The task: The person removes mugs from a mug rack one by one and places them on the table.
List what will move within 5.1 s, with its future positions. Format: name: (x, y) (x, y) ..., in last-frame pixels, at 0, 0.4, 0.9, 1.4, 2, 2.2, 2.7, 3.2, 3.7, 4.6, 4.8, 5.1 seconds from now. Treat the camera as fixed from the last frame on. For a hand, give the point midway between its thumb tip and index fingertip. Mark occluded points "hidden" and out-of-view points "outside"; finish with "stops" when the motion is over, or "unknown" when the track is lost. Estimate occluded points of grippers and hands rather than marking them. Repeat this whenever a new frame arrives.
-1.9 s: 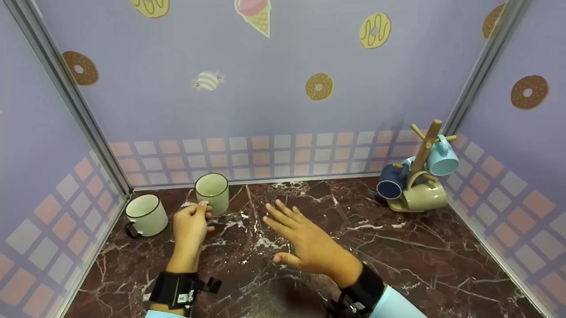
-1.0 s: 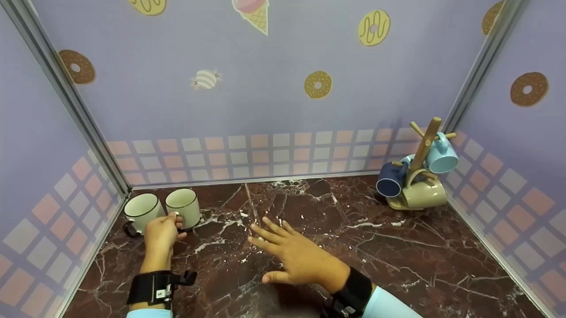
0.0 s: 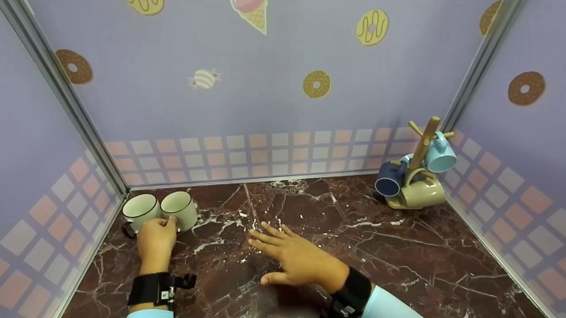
left hand: (172, 222) (171, 221) (169, 219) (176, 204) (234, 196) (247, 200) (274, 208) (294, 224) (314, 240) (324, 253) stops

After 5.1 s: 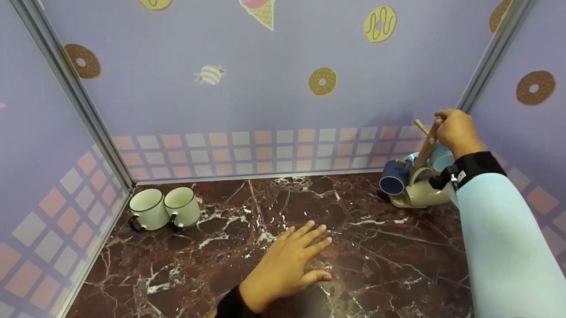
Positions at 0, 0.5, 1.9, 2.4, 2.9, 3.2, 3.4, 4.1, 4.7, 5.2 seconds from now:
light blue mug: (442, 159) (442, 159) (442, 159) (442, 159) (442, 159) (416, 163) (424, 162) (427, 157) (423, 159) (351, 175)
right hand: (433, 114) (435, 115) (427, 118) (430, 117) (447, 134) (436, 144) (430, 151) (429, 150) (419, 150) (350, 165)

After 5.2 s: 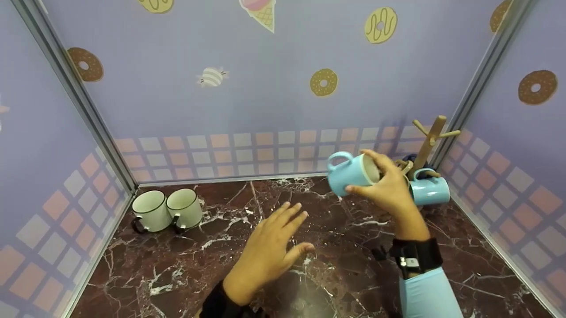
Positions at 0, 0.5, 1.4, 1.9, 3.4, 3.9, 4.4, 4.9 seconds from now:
light blue mug: (353, 175) (309, 207) (305, 230) (290, 208) (221, 201) (215, 203) stops
left hand: (307, 225) (285, 205) (290, 229) (276, 214) (219, 208) (213, 209) stops
right hand: (352, 165) (305, 202) (296, 227) (298, 206) (264, 244) (263, 247) (263, 247) (267, 239)

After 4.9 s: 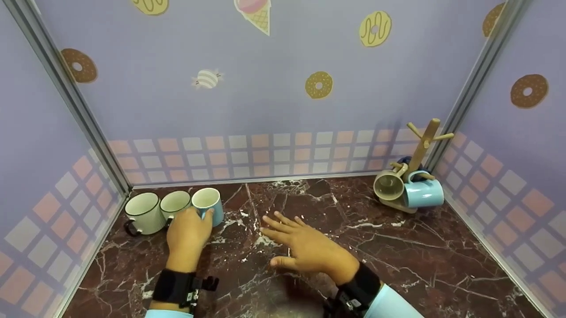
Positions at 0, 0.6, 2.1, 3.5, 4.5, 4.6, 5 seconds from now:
left hand: (203, 211) (238, 196) (309, 236) (330, 258) (333, 269) stops
right hand: (261, 242) (279, 219) (335, 185) (431, 114) (430, 119) stops

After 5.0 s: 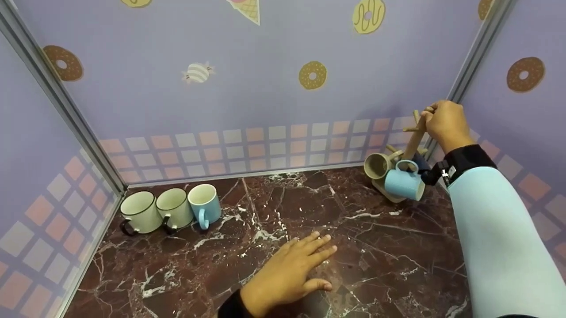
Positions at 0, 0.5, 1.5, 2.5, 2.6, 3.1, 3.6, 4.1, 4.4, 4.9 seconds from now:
light blue mug: (404, 185) (404, 185) (404, 185) (390, 183) (390, 181) (392, 181) (393, 181) (396, 183) (386, 187) (345, 190)
left hand: (333, 262) (333, 262) (335, 263) (334, 259) (334, 259) (337, 264) (338, 267) (338, 269) (337, 266) (314, 239)
right hand: (423, 108) (419, 109) (424, 108) (402, 166) (399, 169) (397, 177) (395, 177) (396, 178) (384, 180) (342, 182)

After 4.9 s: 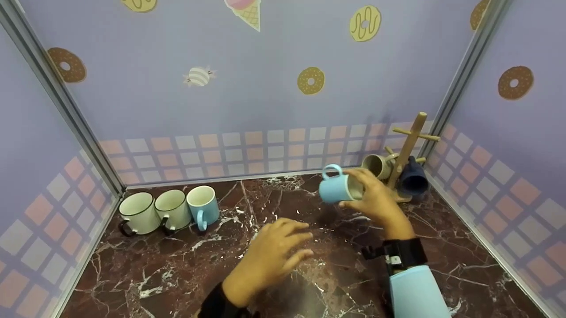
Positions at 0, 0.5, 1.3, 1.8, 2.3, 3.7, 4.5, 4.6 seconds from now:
light blue mug: (341, 189) (298, 205) (288, 239) (288, 237) (285, 219) (236, 200) stops
left hand: (310, 240) (267, 205) (270, 224) (270, 228) (267, 219) (233, 204) stops
right hand: (339, 185) (298, 203) (286, 233) (286, 230) (288, 213) (269, 235) (268, 242) unknown

